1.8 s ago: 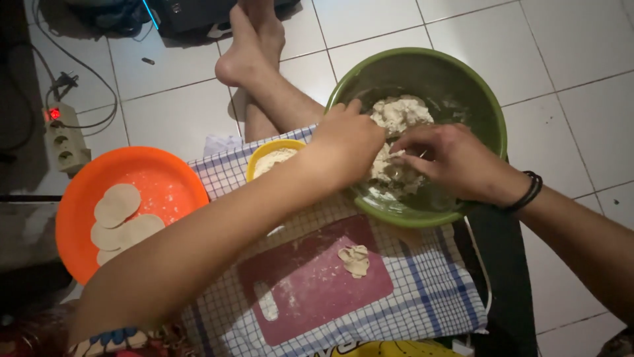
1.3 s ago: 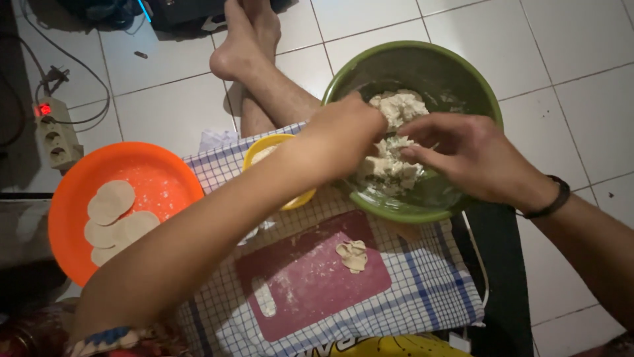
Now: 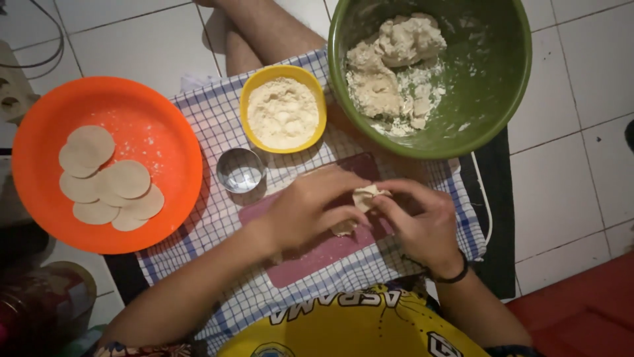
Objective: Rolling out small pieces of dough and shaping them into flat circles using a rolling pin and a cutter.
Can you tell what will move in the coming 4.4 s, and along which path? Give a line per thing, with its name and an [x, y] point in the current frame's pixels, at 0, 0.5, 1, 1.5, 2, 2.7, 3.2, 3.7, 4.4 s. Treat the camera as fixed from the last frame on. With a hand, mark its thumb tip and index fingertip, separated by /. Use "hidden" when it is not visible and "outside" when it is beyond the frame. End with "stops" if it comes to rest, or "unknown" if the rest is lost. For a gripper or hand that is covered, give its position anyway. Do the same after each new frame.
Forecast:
small lump of pale dough: [344, 227] [344, 227] [344, 227] [344, 227] [344, 227] [326, 218] hidden hidden [359, 212]
ragged scrap of pale dough: [368, 196] [347, 165] [359, 194] [359, 189] [359, 181] [334, 155] [318, 159] hidden hidden
left hand: [367, 215]/[369, 188] [345, 175]/[351, 168] [357, 208]/[360, 202] [356, 203]/[356, 194] [358, 197]/[355, 192] [320, 168]/[324, 162] [294, 173]/[308, 146] [325, 159]/[315, 158] [370, 114]/[391, 78]
right hand: [373, 201]/[376, 188] [366, 208]/[370, 205] [374, 186]/[352, 185] [361, 202]/[356, 192] [360, 204]/[357, 194] [328, 223]/[314, 205] [336, 221]/[302, 194] [327, 211]/[310, 198] [369, 235]/[351, 224]

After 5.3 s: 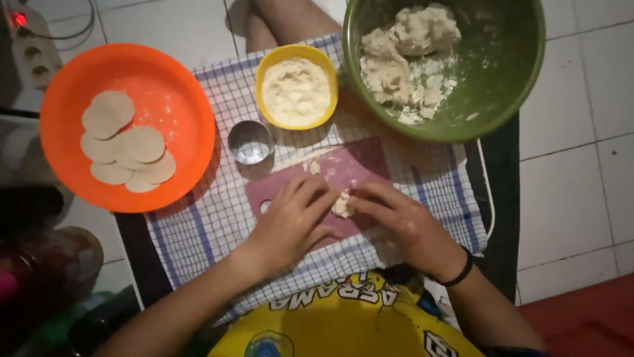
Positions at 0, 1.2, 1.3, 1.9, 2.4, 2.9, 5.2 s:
small lump of pale dough: [343, 205] [346, 218] [344, 224] [343, 226] [342, 232] [342, 237] [331, 231]
left hand: [339, 234]/[340, 191] [344, 232]/[341, 209] [347, 241]/[347, 210] [345, 233]/[345, 200] [345, 238]/[342, 222] [338, 240]/[337, 227] unknown
right hand: [379, 223]/[347, 201] [361, 238]/[342, 221] [358, 242]/[337, 223] [354, 221]/[348, 220] [482, 189]/[505, 172] [486, 184]/[480, 192] [330, 235]/[329, 226]

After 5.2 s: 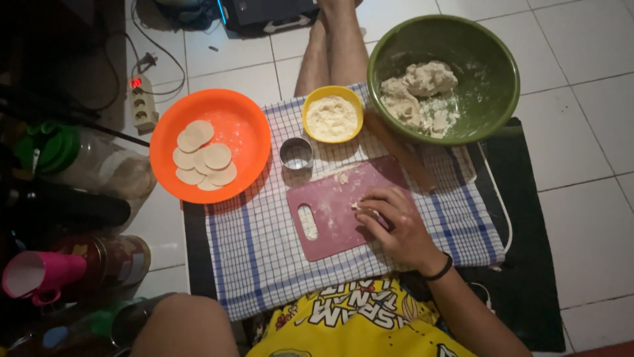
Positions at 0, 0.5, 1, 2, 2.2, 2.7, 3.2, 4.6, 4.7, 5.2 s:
small lump of pale dough: [360, 208] [359, 208] [359, 211] [359, 207] [354, 197] [342, 172] [355, 172] [342, 192] [350, 196] [347, 193]
tiny dough crumb: [343, 178] [343, 178] [343, 178] [345, 180] [342, 178] [332, 166] [333, 169] hidden hidden hidden
right hand: [358, 220]/[357, 210] [358, 218]/[357, 206] [357, 226]/[352, 203] [369, 221]/[355, 214] [370, 201]/[352, 194] [350, 192]/[335, 181] [364, 159]/[347, 159] [342, 199]/[352, 224] [346, 204]/[335, 210] [343, 209]/[328, 190]

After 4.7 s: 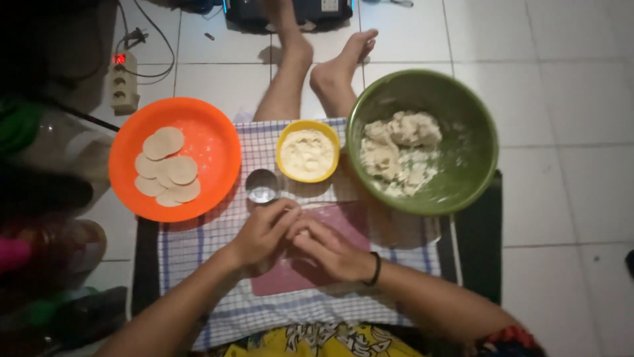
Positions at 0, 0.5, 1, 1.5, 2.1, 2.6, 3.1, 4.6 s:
small lump of pale dough: [302, 233] [299, 233] [283, 235] [288, 222] [292, 215] [302, 227] [299, 227] [295, 221]
left hand: [292, 211]/[304, 214] [279, 211]/[298, 216] [273, 209]/[297, 206] [277, 212]/[306, 207] [278, 210]/[303, 205] [282, 208]/[306, 200] [282, 206]/[306, 202] [271, 197]/[298, 200]
right hand: [296, 241]/[285, 243] [290, 248]/[280, 223] [277, 246]/[280, 254] [284, 229]/[278, 241] [285, 222]/[283, 235] [286, 232]/[290, 237] [280, 229]/[288, 242] [280, 232]/[279, 229]

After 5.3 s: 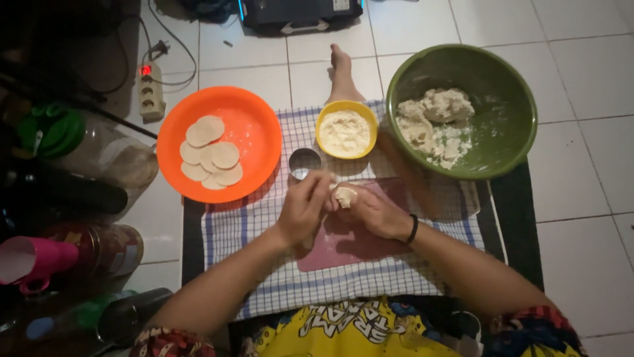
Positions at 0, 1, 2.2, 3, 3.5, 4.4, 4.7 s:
small lump of pale dough: [345, 196] [326, 182] [339, 191] [339, 186] [339, 193] [343, 181] [341, 186]
left hand: [327, 181]/[341, 181] [305, 323]/[325, 322] [326, 177]/[339, 172] [335, 181]/[345, 170] [337, 184]/[346, 171] [330, 180]/[344, 169] [328, 178]/[343, 168]
right hand: [345, 191]/[344, 215] [331, 193]/[313, 171] [335, 198]/[332, 205] [332, 200]/[324, 197] [338, 199]/[328, 196] [340, 183]/[334, 196] [337, 193]/[332, 198]

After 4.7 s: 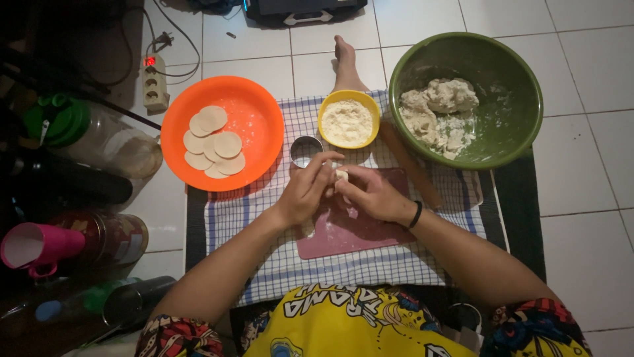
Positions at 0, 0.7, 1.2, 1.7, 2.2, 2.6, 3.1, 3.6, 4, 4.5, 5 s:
left hand: [327, 168]/[344, 158] [329, 169]/[346, 161] [332, 173]/[347, 161] [351, 188]/[352, 162] [351, 180]/[357, 168] [351, 181]/[354, 170] [350, 179]/[355, 168] [342, 172]/[346, 162] [343, 173]/[346, 160] [334, 168]/[336, 151] [340, 177]/[340, 160]
right hand: [337, 183]/[332, 188] [344, 179]/[331, 185] [346, 178]/[343, 198] [360, 171]/[330, 174] [364, 165]/[333, 181] [370, 157]/[334, 183] [371, 149]/[332, 181] [370, 157]/[324, 171] [366, 160]/[328, 172] [367, 158]/[325, 168] [359, 162]/[325, 170]

